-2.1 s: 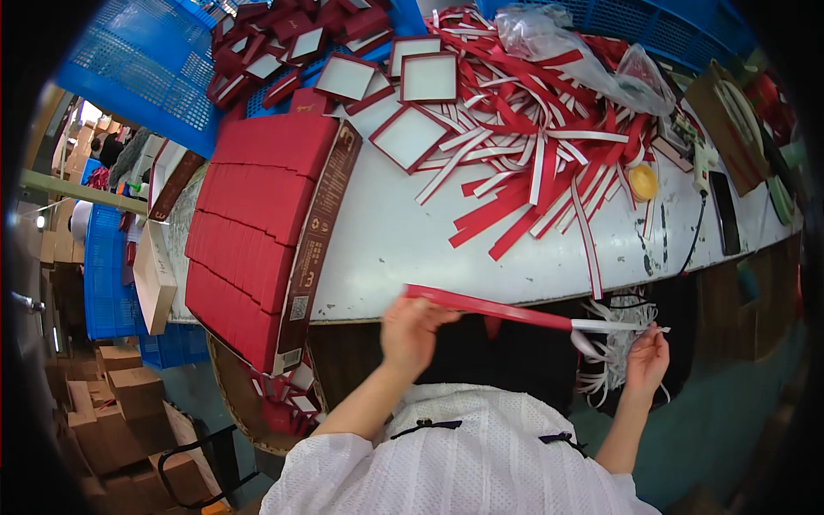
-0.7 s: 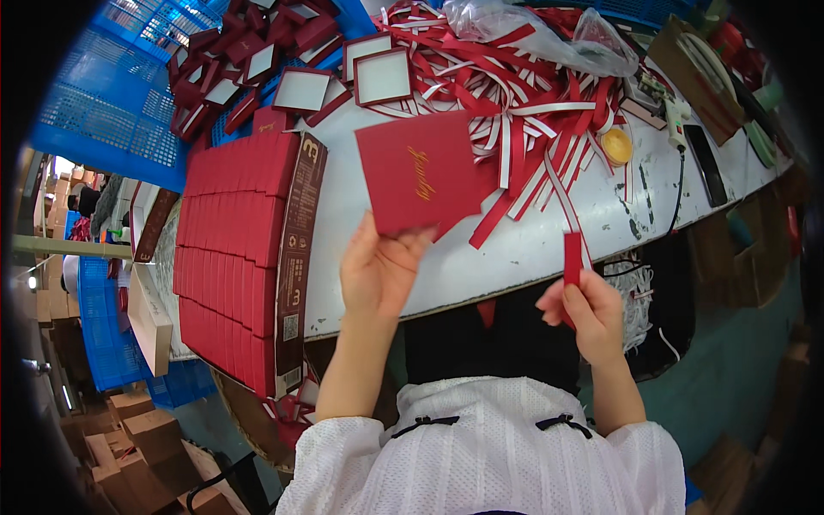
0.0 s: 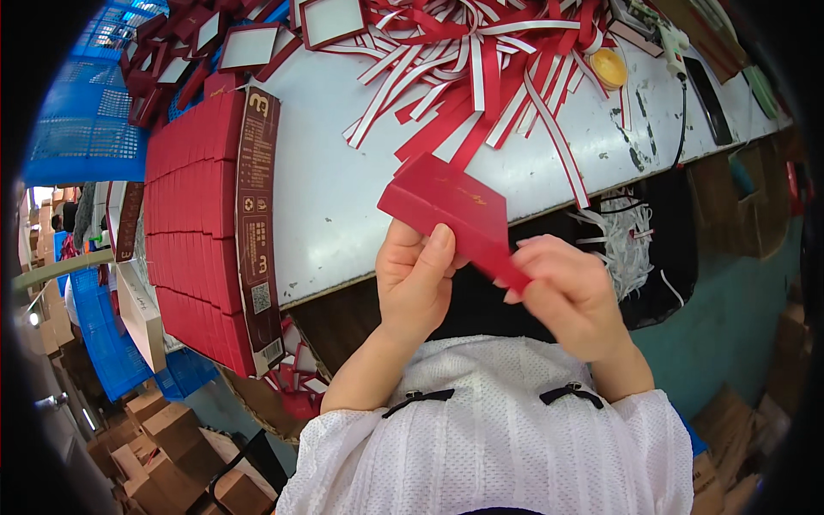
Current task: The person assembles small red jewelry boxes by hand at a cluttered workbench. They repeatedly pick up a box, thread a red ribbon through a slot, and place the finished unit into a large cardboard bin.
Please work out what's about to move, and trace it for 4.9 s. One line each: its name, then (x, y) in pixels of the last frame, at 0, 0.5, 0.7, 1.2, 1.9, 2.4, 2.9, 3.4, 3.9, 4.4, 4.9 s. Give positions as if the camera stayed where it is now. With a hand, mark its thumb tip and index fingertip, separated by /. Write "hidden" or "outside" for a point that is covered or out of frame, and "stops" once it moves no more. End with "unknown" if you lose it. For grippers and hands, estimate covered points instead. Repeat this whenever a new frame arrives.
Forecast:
red jewelry box lid with gold lettering: (444, 206) (456, 216) (459, 215) (446, 201) (448, 225) (428, 191) (446, 216) (445, 203) (448, 220) (451, 227) (460, 251)
red adhesive ribbon strip: (505, 268) (496, 266) (500, 266) (491, 245) (480, 242) (484, 235) (477, 239) (477, 241) (473, 247) (516, 274) (495, 292)
left hand: (435, 234)/(443, 190) (425, 244)/(456, 205) (470, 264)/(469, 219) (455, 233)/(448, 194) (369, 230)/(395, 211) (404, 215)/(422, 179) (353, 210)/(398, 194) (382, 210)/(420, 181) (365, 221)/(403, 206) (393, 218)/(434, 199) (422, 224)/(468, 209)
right hand: (523, 284)/(522, 285) (519, 280)/(536, 289) (521, 280)/(538, 288) (524, 251)/(527, 248) (543, 224)/(529, 202) (521, 245)/(507, 223) (545, 219)/(535, 199) (539, 233)/(530, 208) (533, 217)/(530, 203) (544, 243)/(563, 218) (500, 288)/(530, 232)

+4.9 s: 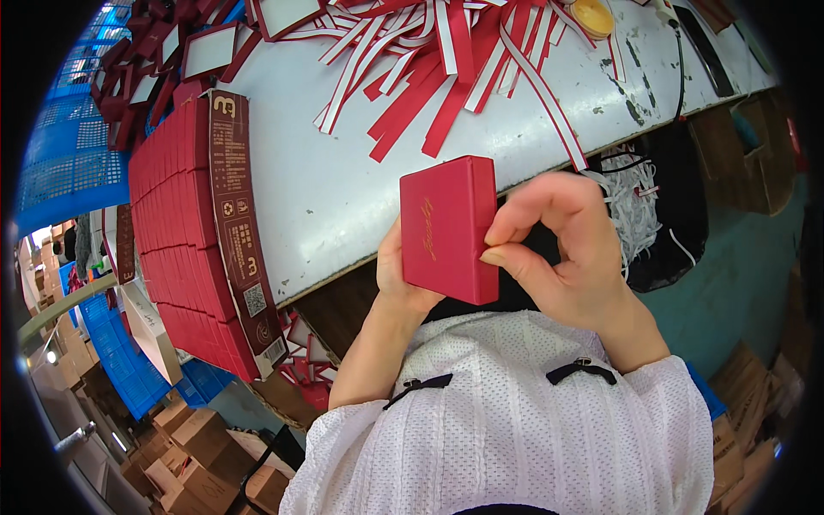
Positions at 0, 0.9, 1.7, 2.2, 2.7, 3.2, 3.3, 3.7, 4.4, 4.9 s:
red jewelry box lid with gold lettering: (448, 229) (439, 239) (462, 242) (467, 238) (481, 225) (480, 235) (481, 238) (487, 254) (500, 273) (485, 269)
red adhesive ribbon strip: (488, 273) (483, 261) (489, 275) (489, 276) (533, 286) (525, 250) (524, 252) (512, 289) (514, 299) (492, 273)
left hand: (403, 204)/(451, 182) (473, 304)/(365, 170) (496, 272)/(442, 169) (508, 275)/(445, 162) (514, 292)/(461, 161) (519, 304)/(458, 179) (518, 309)/(460, 179) (521, 306)/(470, 176) (532, 327)/(487, 196) (511, 300)/(450, 211)
right hand: (491, 269)/(517, 204) (482, 268)/(475, 273) (498, 246)/(509, 240) (503, 261)/(511, 236) (543, 291)/(569, 283) (550, 223)/(565, 218) (540, 227)/(556, 221) (516, 264)/(532, 253) (535, 246)/(566, 168) (484, 287)/(488, 291)

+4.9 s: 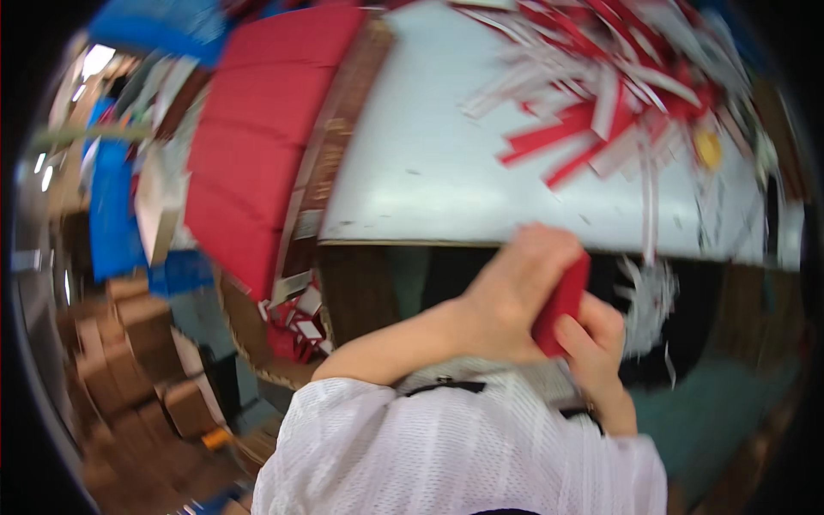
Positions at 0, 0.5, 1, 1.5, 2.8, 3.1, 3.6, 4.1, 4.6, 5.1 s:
red jewelry box lid with gold lettering: (563, 303) (240, 276) (194, 192) (198, 196) hidden hidden hidden hidden hidden hidden
red adhesive ribbon strip: (566, 309) (245, 274) (191, 189) (197, 193) hidden hidden hidden hidden hidden hidden
red jewelry box lid with gold lettering: hidden hidden hidden hidden outside outside outside (557, 194) (579, 277) (524, 222)
red jewelry box half with gold lettering: hidden hidden hidden hidden hidden outside outside (529, 236) (541, 319) (762, 329)
left hand: (562, 338)/(577, 245) (202, 293)/(213, 283) (177, 206)/(187, 199) (211, 199)/(189, 185) outside outside outside (499, 179)/(504, 190) (535, 289)/(562, 232) (477, 153)/(534, 157)
right hand: (552, 317)/(551, 322) (549, 268)/(534, 251) (518, 278)/(513, 276) (492, 272)/(489, 269) (551, 225)/(552, 203) (551, 224)/(549, 208) (554, 201)/(567, 182) (538, 269)/(586, 202) (554, 328)/(587, 277) (755, 367)/(760, 342)

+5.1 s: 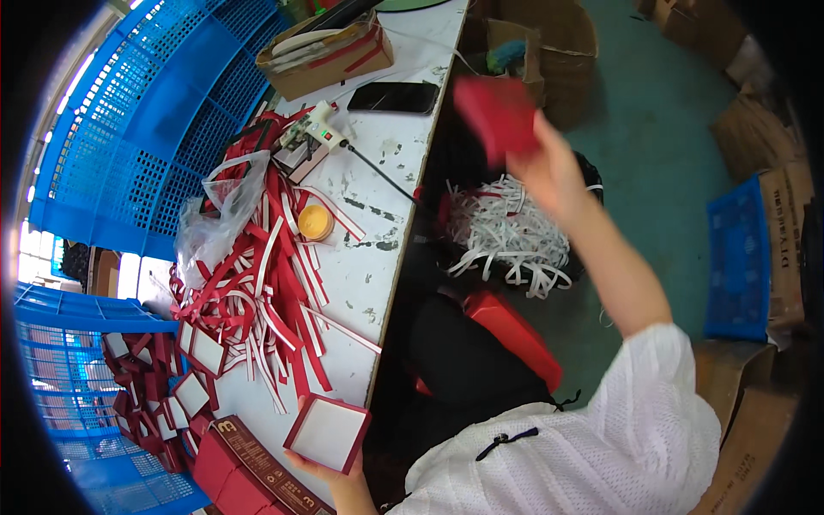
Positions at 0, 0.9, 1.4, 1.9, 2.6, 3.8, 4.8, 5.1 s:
red jewelry box lid with gold lettering: (327, 434) (286, 413) (278, 405) (278, 405) (278, 405) (278, 405) (335, 488) (332, 495)
red adhesive ribbon strip: (345, 331) (344, 326) (342, 344) (364, 406) (381, 385) (432, 395) (359, 429) (370, 485)
white ribbon backing strip: (345, 331) (342, 327) (337, 348) (358, 409) (428, 323) hidden hidden hidden
left hand: (281, 448)/(303, 399) (314, 420)/(272, 421) (351, 410)/(352, 413) (376, 409)/(390, 397) (360, 415)/(369, 402) (316, 417)/(298, 415) (340, 496)/(325, 480) (330, 499)/(326, 482)
right hand: (542, 119)/(514, 114) (368, 317)/(349, 320) (363, 400)/(338, 396) (388, 404)/(368, 398) (455, 278)/(451, 286) (444, 356)/(442, 391) (367, 432)/(375, 432) (385, 483)/(397, 478)

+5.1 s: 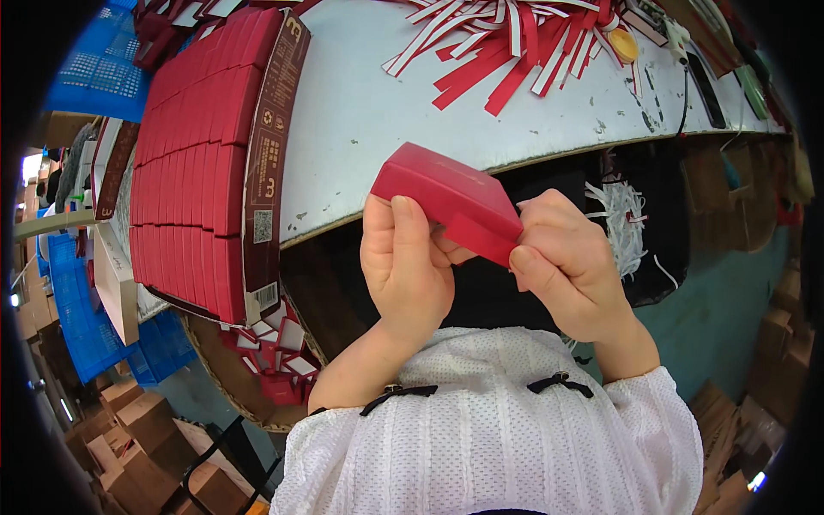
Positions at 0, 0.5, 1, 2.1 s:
red jewelry box lid with gold lettering: (448, 197) (462, 200) (463, 180) (483, 171)
red adhesive ribbon strip: (489, 241) (508, 251) (506, 225) (516, 202)
left hand: (391, 203)/(427, 174) (427, 237)/(444, 199) (449, 196)/(454, 168) (381, 165)/(438, 146)
right hand: (516, 259)/(527, 268) (523, 266)/(545, 280) (537, 233)/(548, 248) (576, 196)/(570, 180)

